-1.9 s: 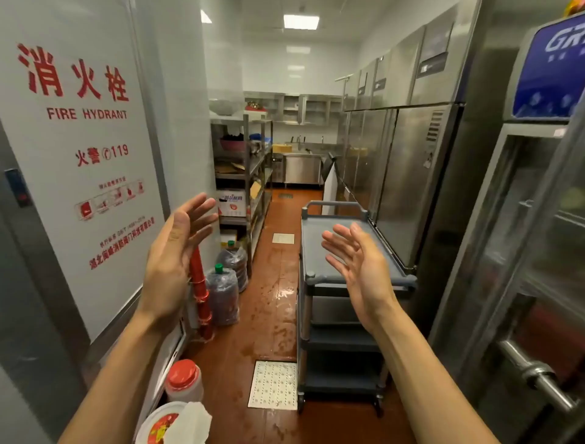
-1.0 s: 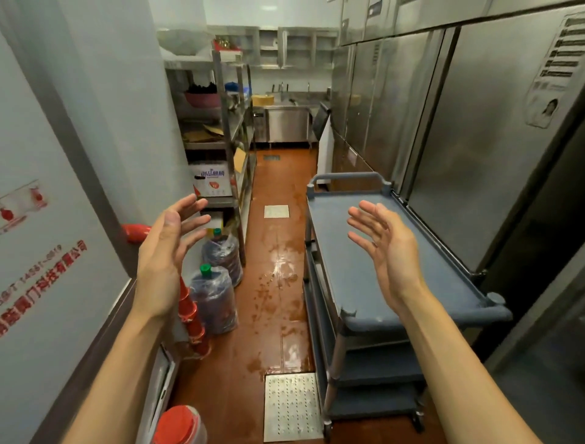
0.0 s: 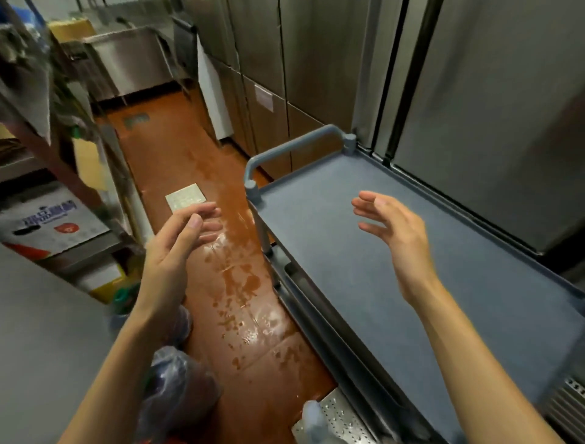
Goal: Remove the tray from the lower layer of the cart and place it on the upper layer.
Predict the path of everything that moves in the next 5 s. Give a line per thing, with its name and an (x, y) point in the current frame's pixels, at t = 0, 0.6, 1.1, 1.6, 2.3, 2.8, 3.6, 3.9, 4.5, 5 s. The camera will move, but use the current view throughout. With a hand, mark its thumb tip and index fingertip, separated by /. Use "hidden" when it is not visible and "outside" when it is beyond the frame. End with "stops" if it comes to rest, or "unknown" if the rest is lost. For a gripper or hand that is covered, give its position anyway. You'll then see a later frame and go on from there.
silver metal baking tray: (353, 317) (353, 317) (353, 317) (353, 317) (353, 317) (353, 317) (347, 321) (345, 319) (346, 316) (332, 319)
left hand: (198, 214)/(219, 205) (265, 153)/(279, 157) (284, 193)/(298, 200) (286, 263)/(296, 267) (304, 302)/(307, 300) (314, 319)/(323, 309) (321, 311)/(324, 309) (314, 298)/(325, 293) (311, 301)/(309, 299) (278, 301)/(279, 294)
right hand: (377, 201)/(359, 195) (385, 190)/(376, 183) (388, 263)/(386, 254) (365, 329)/(364, 320) (329, 337)/(333, 334) (340, 350)/(350, 342) (346, 354)/(351, 345) (352, 354)/(357, 338) (350, 348)/(355, 329) (319, 354)/(317, 348)

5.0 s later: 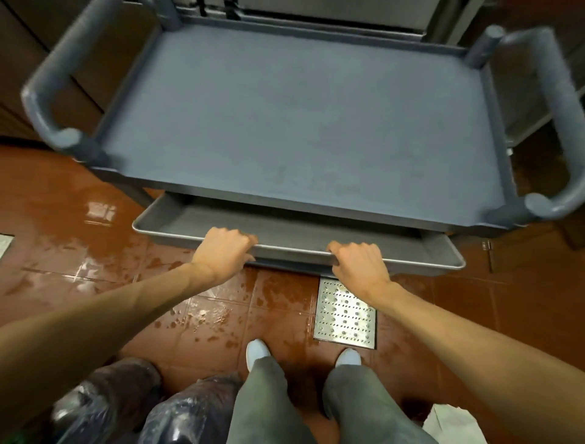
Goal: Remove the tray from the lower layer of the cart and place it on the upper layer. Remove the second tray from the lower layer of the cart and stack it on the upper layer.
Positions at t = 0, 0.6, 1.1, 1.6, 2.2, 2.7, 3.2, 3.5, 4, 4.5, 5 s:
silver metal baking tray: (297, 229) (295, 266) (302, 230) (292, 56) (322, 41) (319, 83) (311, 101) (309, 104) (305, 107) stops
left hand: (256, 253)/(249, 246) (221, 327)/(192, 299) (109, 358)/(21, 269) unknown
right hand: (343, 260)/(336, 257) (376, 321)/(374, 316) (516, 345)/(582, 313) unknown

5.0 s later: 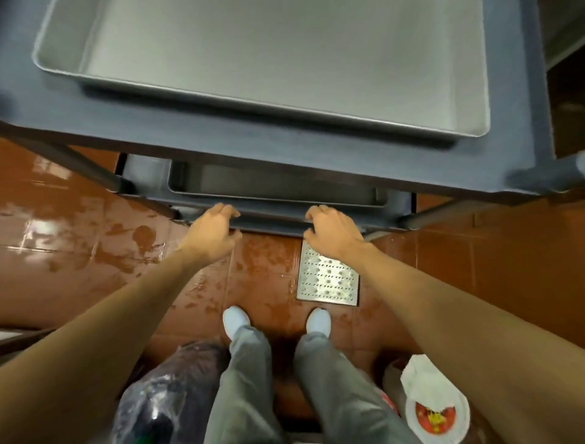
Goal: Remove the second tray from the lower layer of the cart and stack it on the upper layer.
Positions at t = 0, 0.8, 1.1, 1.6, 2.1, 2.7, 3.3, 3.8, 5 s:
silver metal baking tray: (277, 183) (278, 184) (276, 180) (270, 188) (263, 201) (270, 224) hidden hidden outside
left hand: (238, 230)/(236, 212) (243, 202)/(247, 193) (239, 197)/(241, 191) (226, 195)/(220, 186) (209, 220)/(201, 198) (185, 259)/(169, 207) unknown
right hand: (309, 228)/(310, 216) (336, 213)/(333, 198) (336, 212)/(332, 199) (344, 213)/(345, 206) (336, 225)/(344, 205) (366, 251)/(387, 200) unknown

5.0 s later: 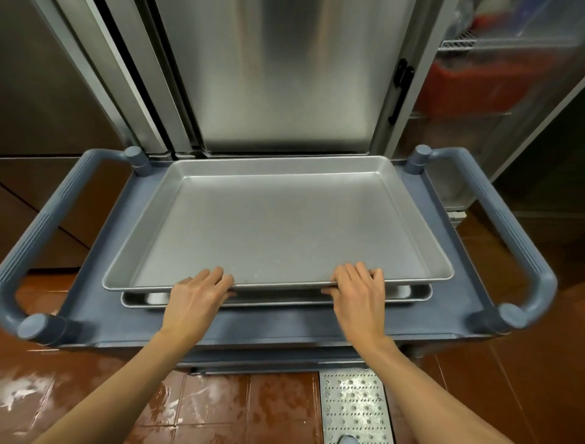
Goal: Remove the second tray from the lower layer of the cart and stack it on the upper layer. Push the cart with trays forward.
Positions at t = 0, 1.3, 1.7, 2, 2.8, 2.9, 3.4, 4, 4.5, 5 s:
silver metal baking tray: (279, 224) (276, 229) (268, 233) stops
left hand: (230, 284)/(217, 292) (238, 301)/(235, 304) (245, 270)/(248, 264) (281, 222)/(299, 217) outside/(582, 44) (566, 32)/(564, 36) (548, 61)/(509, 68) outside outside (543, 191)/(507, 216)
right hand: (330, 286)/(338, 287) (321, 296)/(319, 298) (323, 281)/(321, 279) (420, 226)/(394, 228) outside outside (560, 26)/(539, 37) (577, 48)/(561, 63) (537, 58)/(516, 75) (524, 185)/(488, 189)

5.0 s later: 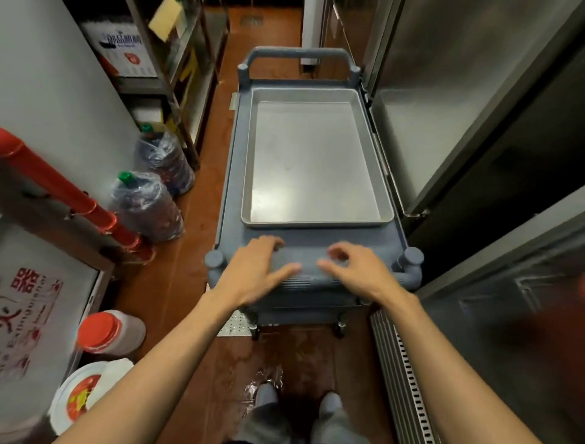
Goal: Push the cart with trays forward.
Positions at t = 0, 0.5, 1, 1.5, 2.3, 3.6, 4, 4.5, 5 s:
blue-gray utility cart: (309, 179) (307, 176) (295, 157) (283, 129) (275, 76) (284, 24) (286, 19) (291, 21) (291, 16)
silver metal baking tray: (311, 154) (311, 154) (298, 132) (284, 100) (274, 35) outside outside outside outside
left hand: (301, 267)/(284, 245) (275, 286)/(269, 279) (256, 243)/(251, 237) (247, 184)/(246, 182) (245, 89)/(247, 89) (257, 13)/(260, 15) (263, 9)/(267, 9) (276, 11)/(277, 9) outside/(281, 4)
right hand: (317, 264)/(326, 256) (346, 285)/(357, 279) (320, 242)/(331, 238) (306, 184)/(314, 182) (290, 88)/(296, 87) (289, 14)/(294, 15) (292, 9)/(297, 9) (305, 9)/(310, 10) outside/(310, 3)

